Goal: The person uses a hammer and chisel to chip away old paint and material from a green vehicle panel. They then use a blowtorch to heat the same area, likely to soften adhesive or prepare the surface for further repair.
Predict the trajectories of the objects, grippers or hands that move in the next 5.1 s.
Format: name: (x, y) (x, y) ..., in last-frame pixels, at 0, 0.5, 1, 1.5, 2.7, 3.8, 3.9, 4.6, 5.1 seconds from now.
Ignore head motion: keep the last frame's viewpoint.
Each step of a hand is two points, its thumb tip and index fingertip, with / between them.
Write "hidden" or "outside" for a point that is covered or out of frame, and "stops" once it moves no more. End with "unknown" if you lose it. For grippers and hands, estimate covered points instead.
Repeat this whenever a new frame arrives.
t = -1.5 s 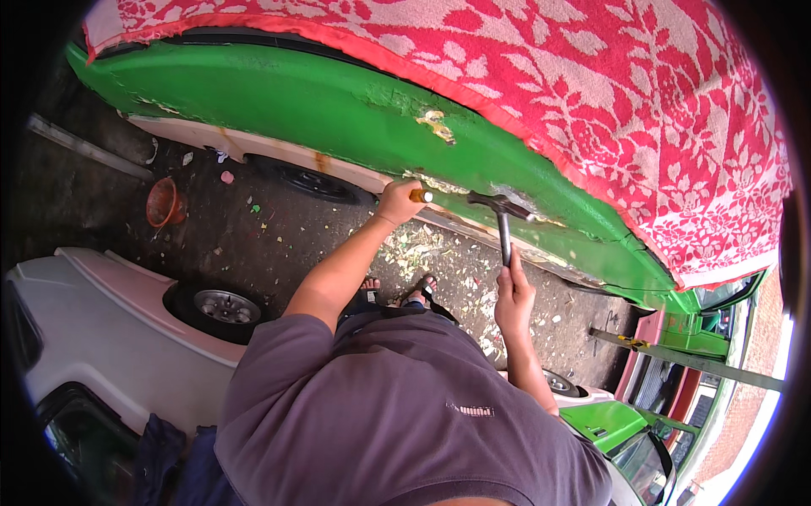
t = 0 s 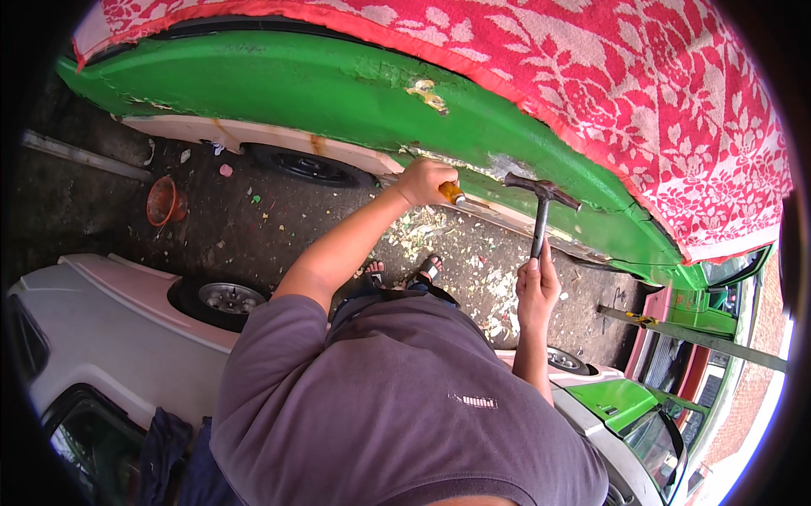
metal hammer: (541, 214) (532, 213) (538, 223) (539, 205) (518, 199) (494, 194) (494, 195) (484, 183) (423, 144)
chisel with amber handle: (450, 191) (451, 181) (458, 170) (460, 178) (432, 185) (346, 132) (348, 132) (370, 140) (401, 139)
left hand: (455, 189)/(449, 185) (456, 179)/(451, 175) (461, 170)/(454, 164) (464, 178)/(457, 172) (436, 183)/(431, 179) (372, 132)/(368, 130) (374, 133)/(368, 134) (393, 143)/(383, 147) (420, 144)/(412, 144)
right hand: (530, 260)/(541, 237) (525, 262)/(535, 237) (517, 261)/(535, 237) (525, 253)/(540, 227) (511, 246)/(523, 224) (497, 249)/(505, 223) (497, 248)/(505, 222) (489, 234)/(494, 209) (458, 201)/(455, 162)

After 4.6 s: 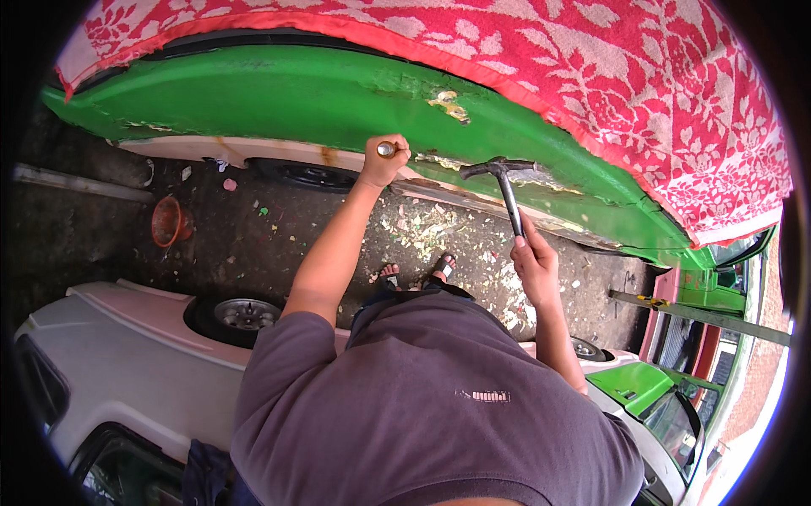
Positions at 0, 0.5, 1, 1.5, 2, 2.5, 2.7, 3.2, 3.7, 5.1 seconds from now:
metal hammer: (507, 190) (450, 156) (451, 159) (452, 147) (489, 155) (492, 159) (446, 158) (445, 165) (490, 149) (452, 158)
chisel with amber handle: (387, 149) (419, 147) (411, 145) (406, 140) (378, 146) (402, 149) (406, 145) (408, 146) (409, 145) (399, 156)
left hand: (410, 152)/(401, 156) (439, 151)/(430, 152) (435, 149)/(422, 154) (426, 151)/(415, 155) (402, 145)/(394, 154) (421, 152)/(410, 157) (429, 155)/(419, 157) (432, 155)/(420, 157) (427, 154)/(413, 156) (415, 159)/(403, 162)
right hand: (515, 240)/(517, 214) (487, 212)/(484, 174) (484, 207)/(478, 172) (481, 205)/(478, 170) (504, 215)/(511, 178) (502, 219)/(508, 182) (482, 210)/(480, 175) (477, 213)/(473, 177) (497, 213)/(505, 175) (483, 211)/(483, 174)

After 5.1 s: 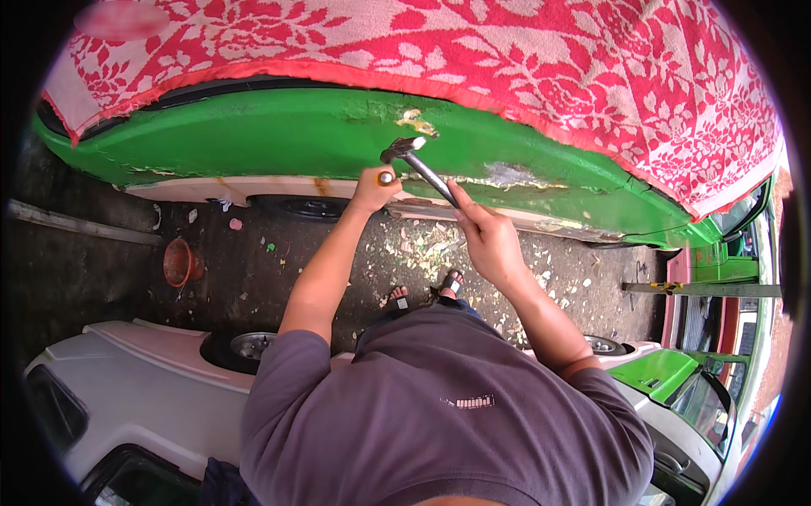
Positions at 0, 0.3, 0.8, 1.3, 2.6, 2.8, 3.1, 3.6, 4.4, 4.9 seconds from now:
metal hammer: (424, 171) (450, 154) (450, 159) (421, 157) (421, 156) (410, 166) (419, 164) (470, 162) (502, 218) (515, 238)
chisel with amber handle: (385, 178) (368, 167) (378, 169) (393, 161) (389, 162) (392, 161) (398, 162) (379, 185) (387, 193) (406, 217)
left hand: (401, 180)/(390, 183) (390, 166)/(382, 174) (399, 166)/(391, 173) (412, 165)/(402, 172) (408, 160)/(399, 167) (412, 158)/(402, 164) (415, 164)/(404, 170) (397, 184)/(389, 192) (391, 202)/(388, 188) (409, 226)/(409, 209)
right hand: (462, 216)/(454, 181) (475, 207)/(475, 173) (477, 212)/(476, 178) (458, 207)/(447, 172) (468, 200)/(451, 163) (460, 197)/(441, 163) (464, 197)/(449, 162) (500, 210)/(498, 178) (500, 248)/(507, 264) (518, 268)/(519, 271)

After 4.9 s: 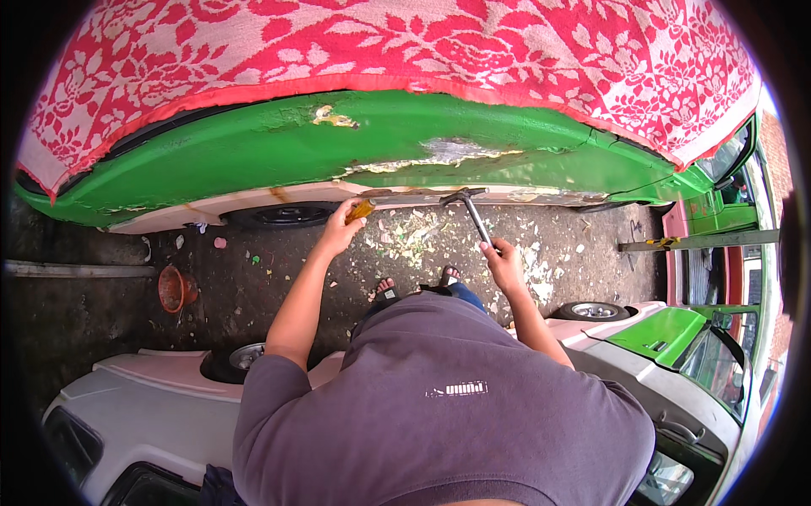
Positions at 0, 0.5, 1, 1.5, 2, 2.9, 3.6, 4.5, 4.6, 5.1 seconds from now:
metal hammer: (474, 214) (498, 212) (539, 190) (552, 193) (566, 198) (562, 223) (562, 223) (558, 218) (575, 228) (573, 226)
chisel with amber handle: (360, 211) (365, 181) (449, 147) (481, 149) (517, 206) (514, 191) (525, 177) (523, 190) (524, 192) (522, 203)
left hand: (364, 219)/(362, 202) (392, 177)/(382, 178) (475, 147)/(465, 151) (503, 154)/(491, 160) (528, 197)/(518, 199) (527, 184)/(516, 186) (537, 171)/(524, 173) (531, 180)/(522, 186) (532, 180)/(523, 186) (530, 195)/(521, 197)
right hand: (482, 245)/(484, 248) (519, 236)/(515, 232) (557, 218)/(551, 211) (568, 223)/(562, 216) (576, 230)/(572, 223) (571, 257)/(578, 236) (570, 255)/(575, 235) (580, 244)/(581, 231) (584, 247)/(588, 235) (576, 244)/(581, 232)

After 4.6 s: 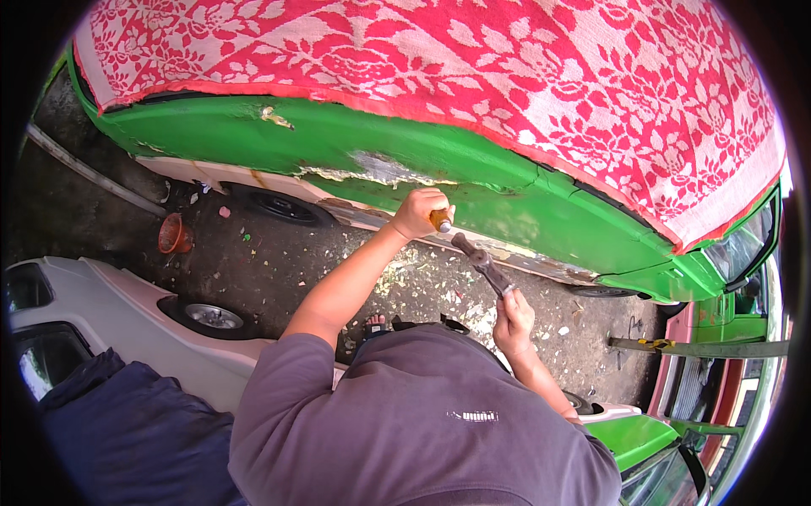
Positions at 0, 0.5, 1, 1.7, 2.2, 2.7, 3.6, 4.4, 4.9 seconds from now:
metal hammer: (488, 271) (487, 269) (479, 272) (471, 264) (496, 246) (534, 216) (510, 225) (518, 216) (524, 201)
chisel with amber handle: (440, 220) (439, 233) (432, 226) (434, 226) (439, 215) (468, 188) (465, 188) (469, 191) (471, 183)
left hand: (453, 210)/(438, 213) (452, 227)/(438, 225) (448, 217)/(430, 218) (451, 216)/(433, 218) (453, 207)/(436, 209) (475, 187)/(464, 182) (470, 192)/(458, 185) (474, 198)/(462, 191) (476, 188)/(461, 183)
right hand: (500, 298)/(499, 281) (490, 293)/(491, 275) (489, 300)/(490, 287) (488, 291)/(489, 273) (503, 274)/(507, 256) (530, 258)/(541, 233) (512, 266)/(523, 237) (525, 261)/(538, 232) (531, 244)/(542, 215)

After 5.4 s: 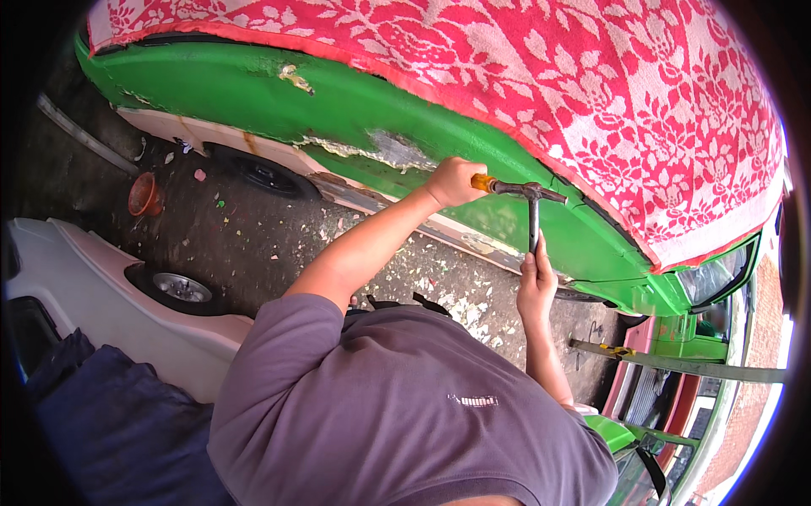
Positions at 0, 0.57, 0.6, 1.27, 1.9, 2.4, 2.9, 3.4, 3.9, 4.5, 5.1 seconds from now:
metal hammer: (533, 214) (534, 228) (538, 227) (539, 251) (510, 254) (559, 251) (555, 241) (552, 235) (541, 237) (544, 234) (555, 249)
chisel with amber handle: (482, 182) (476, 207) (473, 210) (459, 225) (473, 209) (484, 199) (474, 189) (483, 194) (485, 204) (481, 198) (478, 198)
left hand: (486, 184)/(473, 177) (480, 209)/(472, 201) (478, 211)/(470, 204) (471, 218)/(457, 213) (481, 209)/(472, 204) (489, 197)/(481, 194) (482, 190)/(472, 186) (491, 195)/(482, 187) (486, 202)/(479, 197) stops
right hand: (533, 254)/(546, 230) (530, 268)/(543, 244) (530, 270)/(543, 246) (521, 290)/(536, 271) (510, 297)/(523, 272) (536, 290)/(558, 268) (538, 282)/(556, 260) (536, 278)/(554, 255) (524, 279)/(541, 256) (530, 279)/(547, 256) (529, 288)/(550, 264)

